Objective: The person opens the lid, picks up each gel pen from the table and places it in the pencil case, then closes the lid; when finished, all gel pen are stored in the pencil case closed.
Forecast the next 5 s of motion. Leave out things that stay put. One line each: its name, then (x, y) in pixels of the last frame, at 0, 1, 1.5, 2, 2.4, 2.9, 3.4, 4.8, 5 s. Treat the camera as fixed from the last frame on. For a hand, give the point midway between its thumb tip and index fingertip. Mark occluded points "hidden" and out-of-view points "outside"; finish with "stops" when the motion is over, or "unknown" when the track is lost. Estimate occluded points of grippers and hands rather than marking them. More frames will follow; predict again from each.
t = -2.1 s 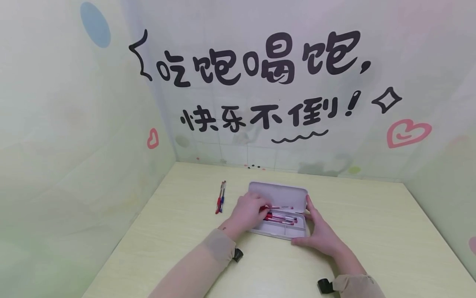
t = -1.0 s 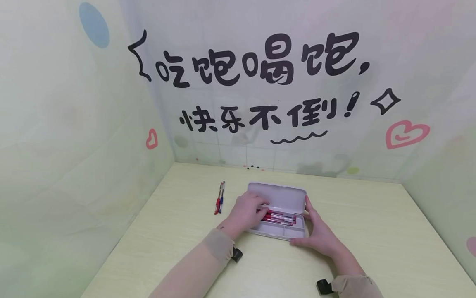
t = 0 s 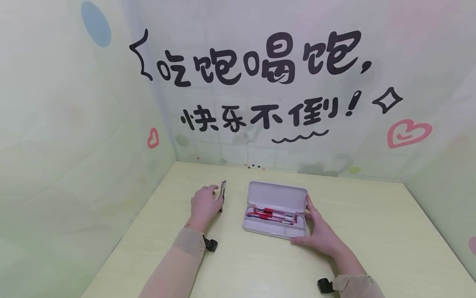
red gel pen: (220, 195) (217, 195) (230, 186) (262, 193) (278, 208) (279, 215) (275, 216) stops
left hand: (220, 193) (216, 203) (229, 195) (255, 199) (269, 210) (273, 216) (259, 199) (222, 201) (224, 199)

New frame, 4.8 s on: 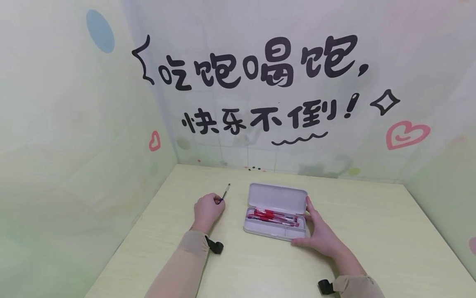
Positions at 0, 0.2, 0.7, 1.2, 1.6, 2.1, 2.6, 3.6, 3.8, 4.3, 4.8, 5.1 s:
blue gel pen: (223, 196) (225, 194) (247, 190) (277, 206) (281, 214) (278, 212) (277, 213) (274, 213) (274, 213) hidden hidden hidden
left hand: (222, 203) (224, 200) (246, 196) (268, 210) (274, 216) (270, 213) (270, 209) (257, 190) (258, 195) (257, 211) (257, 218) (258, 219)

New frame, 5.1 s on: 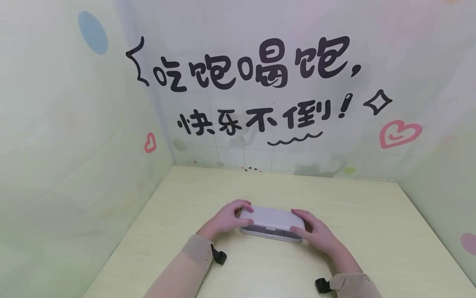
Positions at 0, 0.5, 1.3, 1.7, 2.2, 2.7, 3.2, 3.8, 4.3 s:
left hand: (254, 219) (254, 219) (253, 222) (254, 223) (254, 223) (256, 224) (255, 222) (241, 207) (246, 215)
right hand: (293, 220) (293, 219) (291, 223) (291, 223) (291, 222) (290, 222) (290, 221) (294, 210) (294, 208)

